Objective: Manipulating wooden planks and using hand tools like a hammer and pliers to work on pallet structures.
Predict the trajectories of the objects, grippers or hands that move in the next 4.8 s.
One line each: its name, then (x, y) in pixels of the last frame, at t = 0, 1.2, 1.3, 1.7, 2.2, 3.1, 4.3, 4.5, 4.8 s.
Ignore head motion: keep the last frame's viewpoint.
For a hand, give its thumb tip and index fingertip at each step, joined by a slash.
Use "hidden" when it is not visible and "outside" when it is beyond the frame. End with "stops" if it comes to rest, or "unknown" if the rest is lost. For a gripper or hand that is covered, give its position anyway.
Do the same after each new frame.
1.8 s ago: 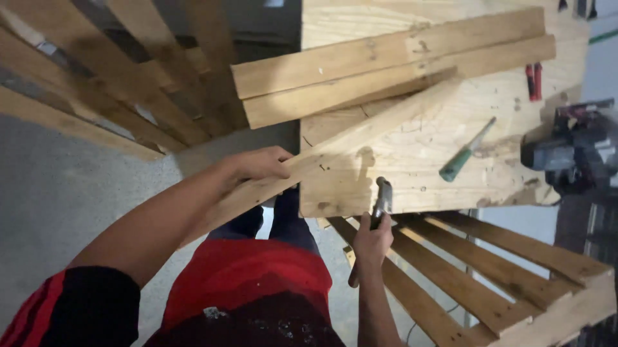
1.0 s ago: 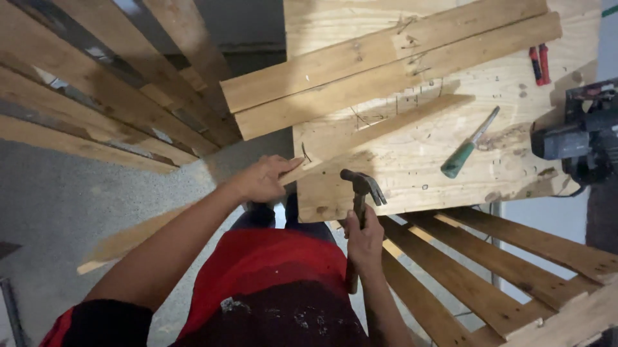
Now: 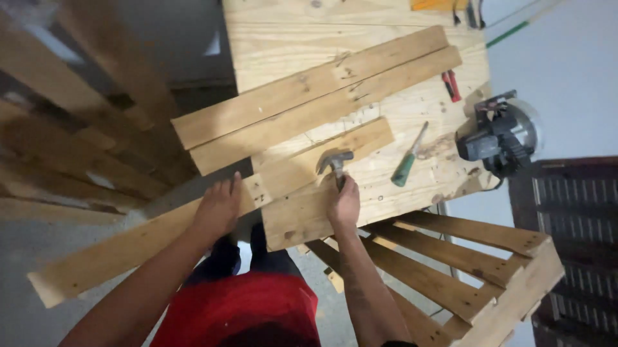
wooden pallet plank: (253, 192) (260, 198) (260, 198) (260, 198) (260, 198) (265, 209) stops
claw hammer: (341, 185) (342, 202) stops
red-handled pincers: (450, 84) (446, 77) (444, 77) (453, 86) (397, 127) (258, 232) (262, 237) stops
left hand: (237, 207)/(239, 174) (310, 140)/(309, 110) (326, 130)/(326, 94) (336, 121)/(332, 99) (315, 136)/(319, 120) (228, 219)/(219, 217) (232, 213)/(224, 207) stops
right hand: (334, 186)/(344, 177) (436, 85)/(447, 76) (436, 85)/(448, 81) (447, 91)/(451, 94) (388, 152)/(397, 139) (271, 258)/(263, 249) (264, 254)/(260, 263) stops

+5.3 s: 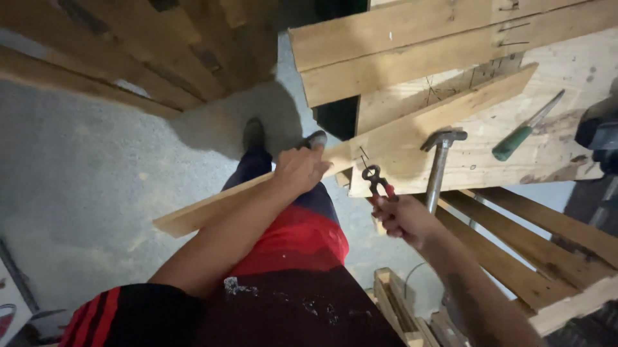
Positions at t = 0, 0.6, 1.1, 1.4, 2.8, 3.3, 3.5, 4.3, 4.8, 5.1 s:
wooden pallet plank: (352, 152) (346, 145) (339, 139) (338, 137) (344, 134) (345, 133) (343, 132) (330, 163) (367, 217) (369, 199)
claw hammer: (437, 169) (437, 169) (437, 169) (437, 169) (365, 218) (372, 227) (351, 224) (435, 181) (424, 171) (430, 176)
red-handled pincers: (380, 191) (382, 202) (393, 173) (393, 169) (390, 177) stops
bent nail: (364, 162) (363, 163) (353, 147) stops
left hand: (331, 163)/(319, 151) (324, 162)/(310, 152) (301, 186)/(322, 142) (297, 188)/(324, 141) (293, 172)/(329, 144) (288, 172)/(328, 143) (291, 168)/(328, 143) (270, 233)/(293, 178) (296, 326)/(329, 279) (329, 304)/(346, 242)
right hand: (378, 199)/(378, 208) (380, 210)/(378, 212) (379, 180)/(403, 174) (379, 173)/(406, 166) (365, 214)/(364, 201) (364, 217)/(366, 201) (354, 215)/(360, 201) (428, 175)/(435, 176) (414, 169)/(427, 167) (411, 173)/(425, 170)

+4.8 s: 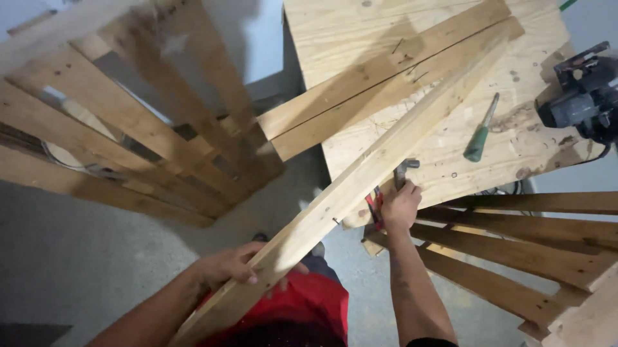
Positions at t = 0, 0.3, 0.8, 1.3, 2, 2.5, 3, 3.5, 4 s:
wooden pallet plank: (330, 210) (341, 203) (313, 193) (315, 179) (330, 183) (338, 189) (316, 167) (321, 164) (340, 145)
claw hammer: (400, 185) (403, 185) (382, 240) (405, 197) (402, 199) (401, 210) stops
red-handled pincers: (374, 204) (374, 204) (374, 204) (374, 204) (374, 204) (368, 198) (371, 293) (375, 209) (404, 121)
left hand: (260, 282)/(300, 260) (301, 279)/(315, 232) (284, 240)/(294, 204) (281, 227)/(292, 190) (290, 227)/(307, 210) (310, 246)/(317, 198) (284, 222)/(301, 172) (280, 219)/(301, 171) (295, 201)/(318, 151)
right hand: (394, 188)/(406, 184) (390, 191)/(403, 186) (379, 232)/(386, 224) (397, 205)/(409, 197) (392, 201)/(406, 193) (358, 211)/(376, 202) (371, 291)/(370, 279) (398, 193)/(392, 196) (458, 89)/(431, 105)

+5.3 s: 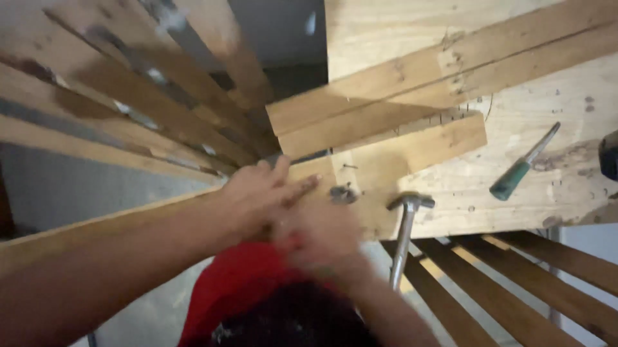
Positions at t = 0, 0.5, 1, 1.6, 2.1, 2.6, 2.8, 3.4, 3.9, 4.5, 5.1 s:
wooden pallet plank: (338, 175) (313, 176) (318, 197) (322, 190) (333, 186) (335, 184) (340, 191) (346, 192) (349, 183) (331, 186) (322, 187)
claw hammer: (404, 239) (404, 239) (404, 239) (404, 239) (404, 239) (404, 239) (404, 239) (404, 239) (404, 239) (404, 239) (362, 226)
red-handled pincers: (314, 220) (501, 182) (526, 31) (557, 138) (454, 227) (395, 223) (397, 223) (409, 237) (478, 205) (452, 210) (447, 210)
left hand: (277, 214)/(313, 177) (253, 223)/(290, 176) (274, 250)/(297, 197) (268, 236)/(279, 224) (259, 235)/(280, 207) (281, 222)/(307, 187) (289, 230)/(312, 185) (298, 233)/(316, 210) (308, 226)/(305, 199) (297, 200)/(291, 202) (289, 211)/(284, 204)
right hand: (335, 196)/(344, 220) (566, 179)/(544, 193) (608, 59)/(574, 46) outside/(584, 140) (467, 209)/(462, 227) (389, 198)/(387, 203) (404, 202)/(397, 207) (432, 239)/(423, 241) (501, 229)/(494, 224) (452, 235)/(434, 241) (362, 266)/(367, 247)

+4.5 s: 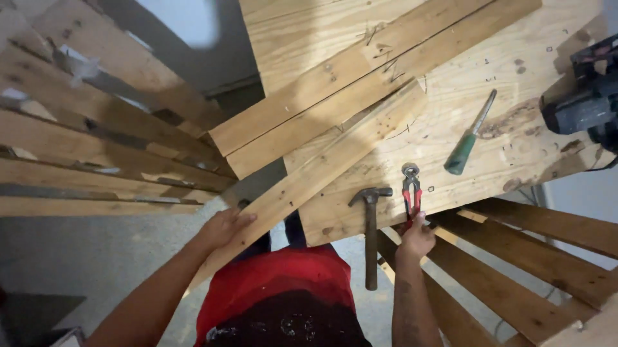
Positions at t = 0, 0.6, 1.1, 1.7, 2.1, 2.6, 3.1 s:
wooden pallet plank: (288, 195) (281, 197) (281, 199) (279, 196) (296, 204) (298, 197) (298, 197)
claw hammer: (371, 233) (325, 226) (298, 225) (316, 211) (380, 181) (387, 174) (379, 179)
left hand: (254, 215)/(253, 219) (252, 228)/(250, 221) (257, 223)/(250, 220) (252, 225)/(249, 219) (255, 238)/(249, 229) (306, 188)/(303, 169) (331, 90)/(330, 63)
right hand: (419, 217)/(405, 226) (323, 267)/(326, 248) (281, 274)/(287, 251) (326, 242)/(330, 236) (412, 178)/(412, 169) (424, 183)/(424, 185) (427, 190)/(423, 195)

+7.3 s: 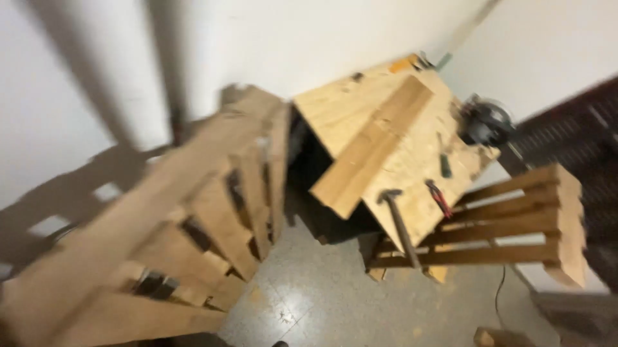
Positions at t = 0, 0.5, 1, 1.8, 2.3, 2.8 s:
claw hammer: (400, 225) (400, 225) (400, 225) (417, 236) (428, 233) (420, 234)
wooden pallet plank: (384, 145) (384, 145) (390, 145) (393, 189) (371, 212) (370, 216)

